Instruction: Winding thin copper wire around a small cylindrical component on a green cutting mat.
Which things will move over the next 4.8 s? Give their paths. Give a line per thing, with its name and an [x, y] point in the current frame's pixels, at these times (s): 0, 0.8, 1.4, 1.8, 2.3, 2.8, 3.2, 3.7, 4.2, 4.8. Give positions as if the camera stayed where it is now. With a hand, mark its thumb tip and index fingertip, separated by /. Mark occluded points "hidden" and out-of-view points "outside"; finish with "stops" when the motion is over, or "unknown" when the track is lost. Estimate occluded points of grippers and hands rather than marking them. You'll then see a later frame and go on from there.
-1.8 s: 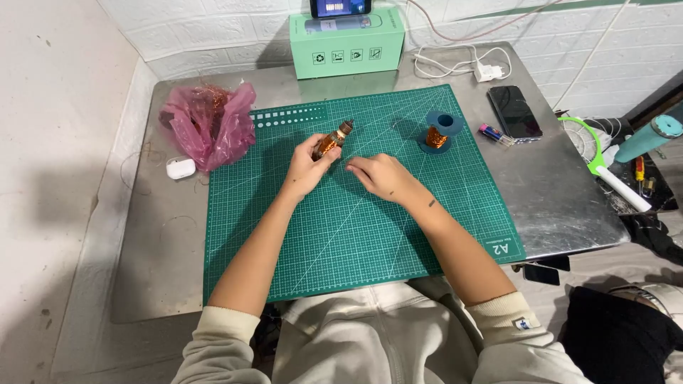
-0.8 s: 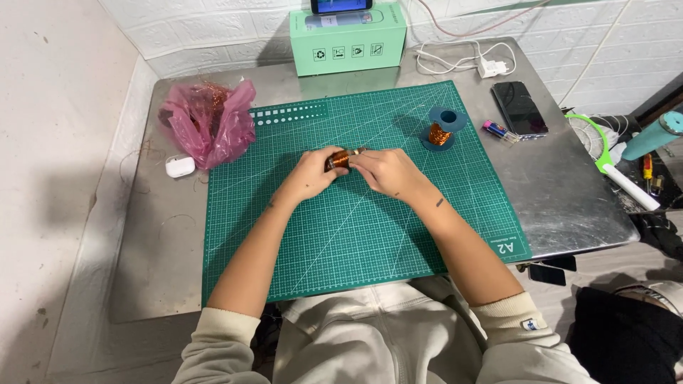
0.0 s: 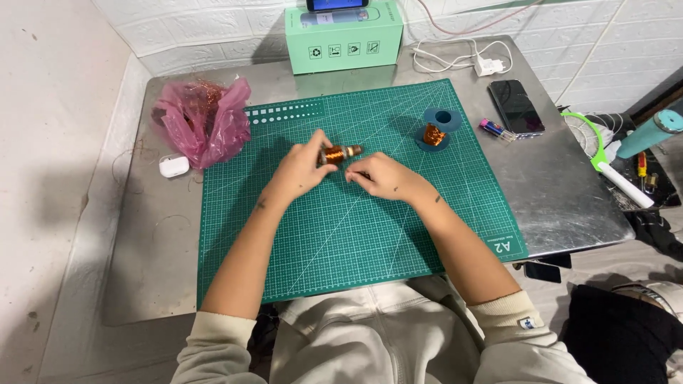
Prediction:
copper-wound cylindrical motor armature: [336, 155] [343, 156] [337, 164] [349, 170] [311, 125] [277, 117] [238, 110] [184, 112] [215, 108] [220, 110]
blue spool of copper wire: [437, 129] [421, 133] [402, 141] [403, 137] [382, 152] [385, 153] [396, 151] [425, 131] [422, 128] [421, 126]
left hand: [335, 172]/[330, 150] [351, 171]/[349, 144] [333, 180]/[333, 157] [359, 186]/[361, 152] [323, 137]/[314, 122] [291, 124]/[276, 115] [254, 112]/[236, 106] [198, 111]/[183, 115] [230, 111]/[209, 106] [234, 112]/[213, 108]
right hand: [349, 175]/[354, 189] [357, 162]/[356, 175] [354, 163]/[353, 168] [364, 162]/[368, 162] [365, 149]/[363, 135] [367, 144]/[388, 154] [380, 143]/[401, 160] [404, 127]/[425, 143] [404, 124]/[425, 132] [408, 122]/[425, 129]

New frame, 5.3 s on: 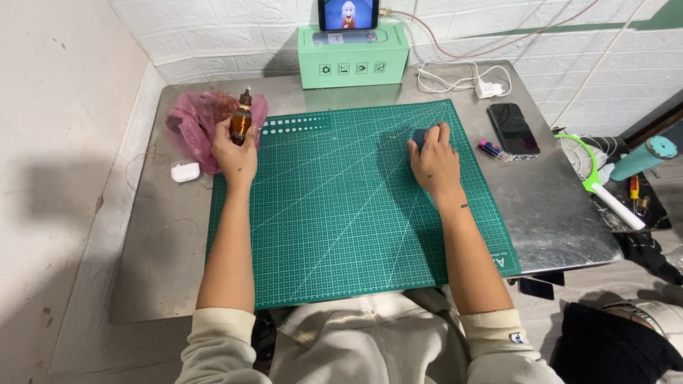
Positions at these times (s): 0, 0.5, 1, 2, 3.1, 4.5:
copper-wound cylindrical motor armature: [241, 122] [244, 122] [246, 122] [256, 124] [281, 129] [292, 130]
left hand: [253, 126]/[234, 120] [257, 127]/[238, 119] [259, 127]/[239, 120] [269, 129]/[248, 121] [294, 132]/[276, 122] [304, 135]/[291, 126]
right hand: [410, 141]/[425, 145] [409, 142]/[426, 145] [410, 141]/[425, 145] [414, 138]/[425, 136] [351, 83]/[370, 37] [323, 93]/[313, 67]

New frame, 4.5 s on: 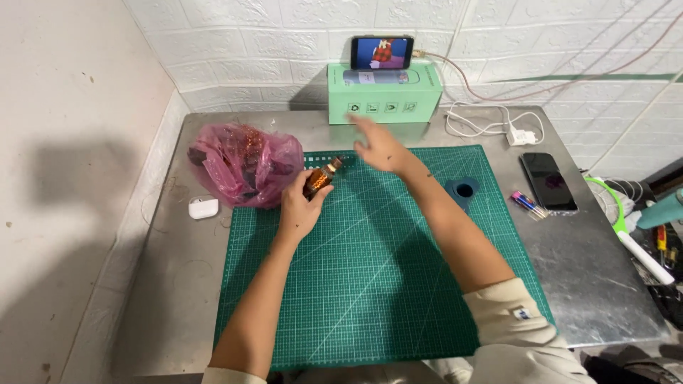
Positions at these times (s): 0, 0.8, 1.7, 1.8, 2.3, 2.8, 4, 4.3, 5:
copper-wound cylindrical motor armature: [319, 179] [365, 208] [372, 219] [366, 212] [375, 226] [376, 245] [365, 209] [353, 196] [233, 159]
blue spool of copper wire: [461, 194] [461, 194] [461, 194] [461, 194] [454, 194] [433, 198] [419, 212] [414, 219] [471, 202]
left hand: [331, 186]/[317, 174] [370, 221]/[367, 200] [366, 229]/[370, 210] [358, 226]/[355, 209] [366, 234]/[373, 219] [365, 248]/[377, 236] [358, 219]/[371, 208] [348, 208]/[357, 196] [240, 171]/[239, 167]
right hand: [353, 143]/[345, 114] [384, 233]/[379, 231] [382, 236]/[379, 239] [378, 240]/[373, 244] [394, 228]/[390, 232] [392, 223]/[388, 229] [384, 229]/[379, 224] [405, 208]/[421, 217] [451, 187]/[479, 209]

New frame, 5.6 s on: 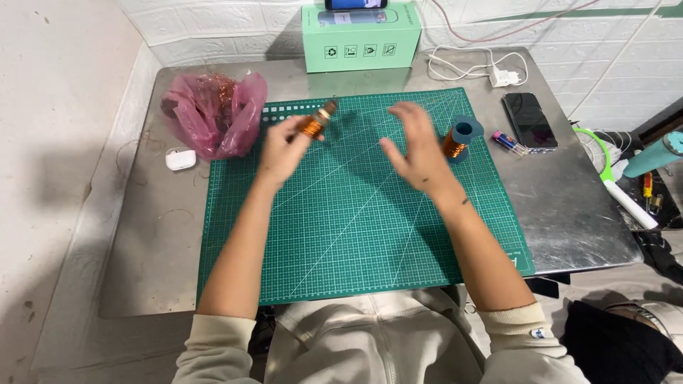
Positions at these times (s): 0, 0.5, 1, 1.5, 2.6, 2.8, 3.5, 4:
copper-wound cylindrical motor armature: [313, 125] [340, 146] [367, 181] [359, 182] [345, 152] [349, 161] [348, 162] [329, 133]
blue spool of copper wire: [458, 140] [458, 140] [458, 140] [458, 140] [414, 146] [410, 146] [396, 143] [391, 150]
left hand: [312, 135]/[319, 122] [335, 159]/[341, 137] [358, 190]/[364, 172] [351, 194]/[354, 175] [341, 166]/[338, 148] [345, 175]/[341, 158] [339, 173]/[360, 157] [326, 147]/[337, 136]
right hand: [380, 136]/[385, 113] [358, 167]/[351, 166] [377, 155]/[374, 154] [369, 161]/[361, 170] [358, 175]/[351, 178] [360, 176]/[354, 179] [372, 164]/[371, 169] [381, 143]/[398, 145]

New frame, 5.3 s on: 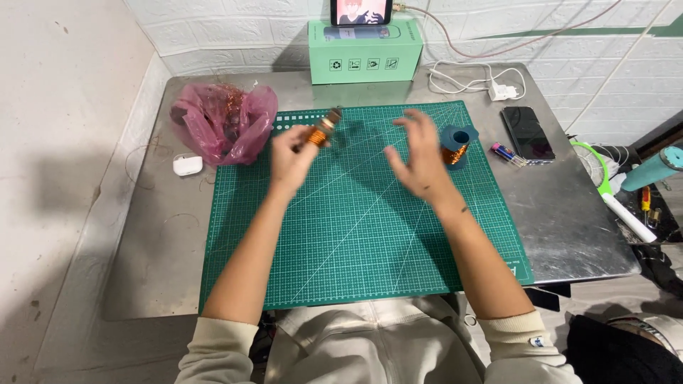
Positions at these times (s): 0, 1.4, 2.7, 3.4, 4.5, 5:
copper-wound cylindrical motor armature: [320, 133] [349, 161] [361, 192] [347, 172] [347, 159] [325, 140]
blue spool of copper wire: [456, 147] [456, 147] [433, 155] [407, 160] hidden hidden
left hand: [319, 142]/[326, 132] [342, 173]/[350, 149] [353, 201]/[352, 185] [343, 179]/[343, 168] [340, 169]/[352, 165] [321, 152]/[327, 143]
right hand: [386, 143]/[391, 124] [362, 183]/[354, 187] [372, 173]/[368, 173] [359, 182]/[356, 179] [380, 158]/[379, 151] [375, 163]/[395, 134]

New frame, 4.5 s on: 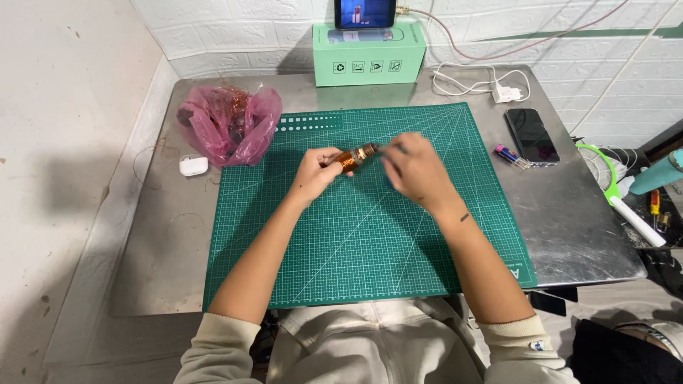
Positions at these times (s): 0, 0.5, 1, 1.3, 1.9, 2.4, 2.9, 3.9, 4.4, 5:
copper-wound cylindrical motor armature: [349, 160] [327, 141] [263, 117] [204, 113] [333, 142] [348, 156] [376, 186] [347, 152] [365, 181] [361, 193]
blue spool of copper wire: hidden hidden [445, 153] [453, 152] [469, 152] [469, 152] [469, 152] [446, 158] [442, 159] [406, 156]
left hand: [342, 170]/[354, 165] [323, 153]/[329, 144] [263, 129]/[267, 122] [217, 123]/[212, 115] [331, 155]/[337, 140] [346, 168]/[347, 148] [368, 200]/[373, 178] [341, 168]/[338, 149] [355, 191]/[364, 172] [354, 197]/[365, 185]
right hand: [382, 159]/[381, 152] [376, 164]/[397, 135] [410, 144]/[433, 123] [439, 132]/[467, 116] [371, 163]/[373, 123] [362, 177]/[356, 175] [380, 177]/[377, 176] [365, 186]/[353, 187] [381, 179]/[374, 179] [374, 174]/[369, 178]

